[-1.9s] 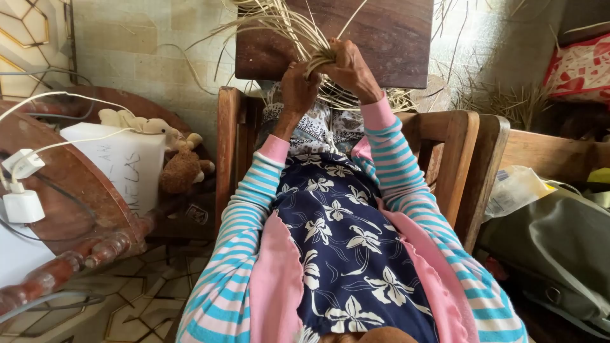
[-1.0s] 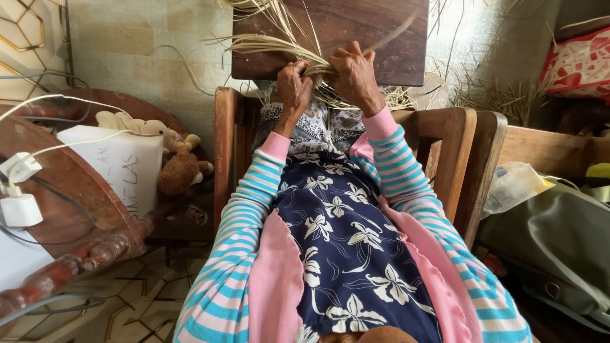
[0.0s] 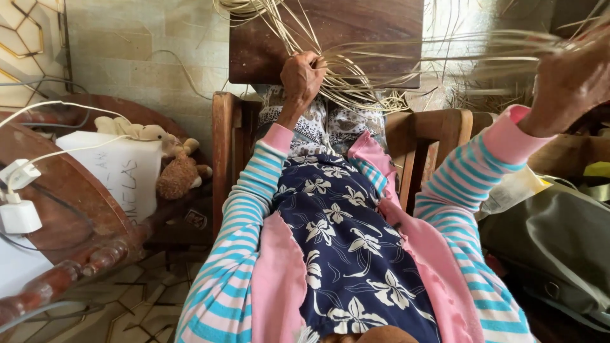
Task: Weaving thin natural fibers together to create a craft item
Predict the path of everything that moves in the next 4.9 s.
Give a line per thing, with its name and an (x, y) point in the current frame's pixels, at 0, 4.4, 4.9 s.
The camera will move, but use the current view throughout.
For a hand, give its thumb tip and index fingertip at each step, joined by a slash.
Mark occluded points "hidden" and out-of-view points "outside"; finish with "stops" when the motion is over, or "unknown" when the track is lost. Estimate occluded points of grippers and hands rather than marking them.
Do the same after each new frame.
partly woven straw fiber piece: (324, 67) (313, 60) (313, 60)
single long straw fiber strand: hidden outside (384, 42)
left hand: (320, 61)/(317, 66) outside/(341, 8) (309, 7)/(315, 24)
right hand: (535, 43)/(589, 37) (384, 12)/(366, 2) (466, 72)/(476, 78)

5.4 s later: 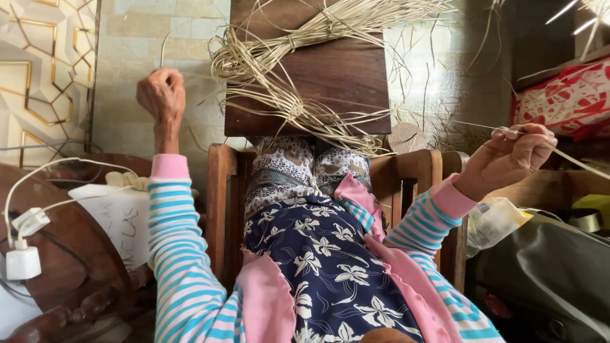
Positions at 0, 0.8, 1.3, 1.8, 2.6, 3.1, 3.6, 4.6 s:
single long straw fiber strand: (334, 103) (326, 125) (327, 119) (325, 115) (350, 94) (330, 84) (327, 111) (318, 130)
left hand: (170, 75)/(180, 82) (327, 115)/(323, 118) (324, 117)/(322, 121) (283, 133)/(281, 132) (254, 113)/(254, 116) (156, 63)/(156, 70) (324, 135)/(321, 114) (314, 133)/(310, 133)
right hand: (537, 133)/(534, 139) (332, 123)/(333, 124) (339, 112)/(346, 120) (412, 98)/(410, 103) (519, 96)/(512, 90) (491, 109)/(490, 108) (332, 121)/(329, 120) (320, 137)/(326, 139)

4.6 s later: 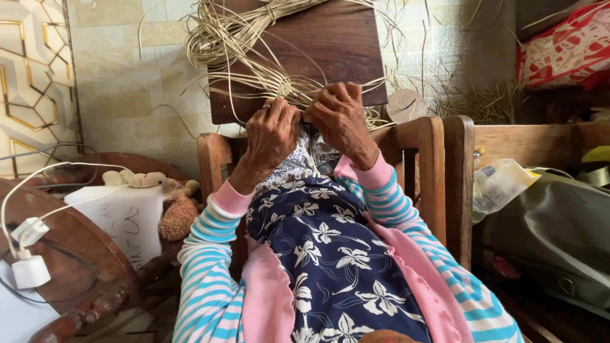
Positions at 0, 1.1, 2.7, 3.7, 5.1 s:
single long straw fiber strand: (301, 107) (287, 99) (266, 106) (260, 119) (234, 151)
left hand: (297, 111)/(294, 111) (296, 109)/(288, 96) (271, 94)/(270, 102) (269, 102)/(271, 107) (271, 99)/(270, 108)
right hand: (303, 115)/(310, 116) (295, 92)/(301, 95) (280, 65)/(286, 72) unknown

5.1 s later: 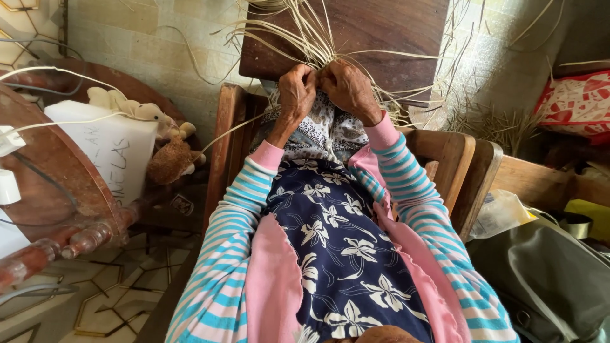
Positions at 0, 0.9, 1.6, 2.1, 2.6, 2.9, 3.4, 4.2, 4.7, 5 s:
left hand: (315, 71)/(311, 81) (308, 76)/(308, 85) (316, 69)/(313, 68) (313, 66)/(312, 73) (315, 65)/(311, 77) (315, 66)/(312, 77) (310, 75)/(309, 85) (319, 68)/(310, 66) (313, 65)/(313, 74) (315, 65)/(312, 77)
right hand: (326, 76)/(328, 81) (310, 64)/(314, 63) (314, 70)/(319, 67) (317, 75)/(319, 73) (321, 71)/(340, 84) (325, 74)/(332, 82) (307, 62)/(324, 67) (315, 64)/(318, 68) (324, 73)/(323, 64) (325, 70)/(327, 73)

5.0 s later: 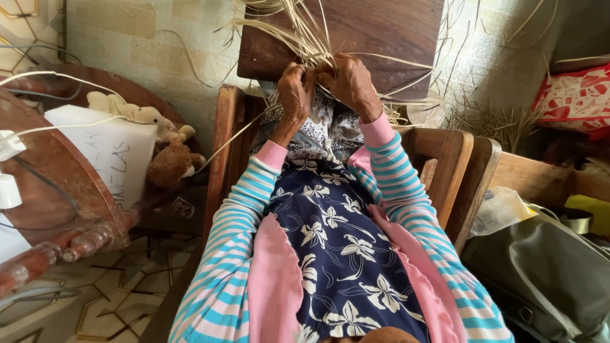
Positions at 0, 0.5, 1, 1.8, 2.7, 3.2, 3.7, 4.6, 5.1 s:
right hand: (322, 71)/(324, 74) (326, 75)/(332, 79) (315, 58)/(318, 68) (314, 67)/(317, 68) (331, 66)/(334, 71) (326, 75)/(341, 90) (324, 75)/(339, 86) (316, 69)/(323, 65) (330, 66)/(339, 70)

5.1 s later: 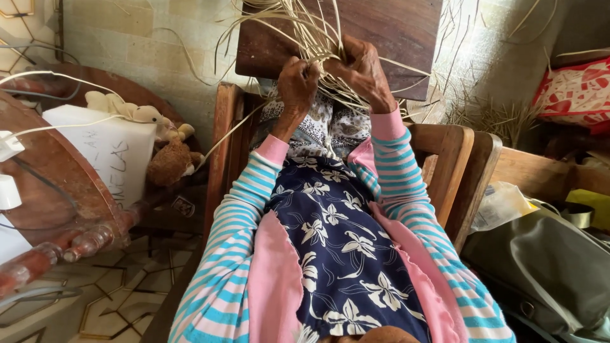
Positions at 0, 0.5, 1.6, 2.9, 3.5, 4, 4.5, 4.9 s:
single long straw fiber strand: (257, 108) (259, 107) (256, 104) (259, 123) stops
left hand: (312, 62)/(310, 76) (318, 66)/(310, 76) (322, 65)/(313, 64) (319, 66)/(315, 65) (323, 69)/(324, 68) (320, 75)/(318, 68) (329, 68)/(321, 74) (323, 71)/(316, 72)
right hand: (330, 62)/(338, 66) (326, 71)/(348, 84) (318, 68)/(323, 61) (330, 75)/(336, 79) (325, 55)/(330, 58) (326, 75)/(327, 69) (335, 76)/(341, 72) (337, 78)/(351, 88)

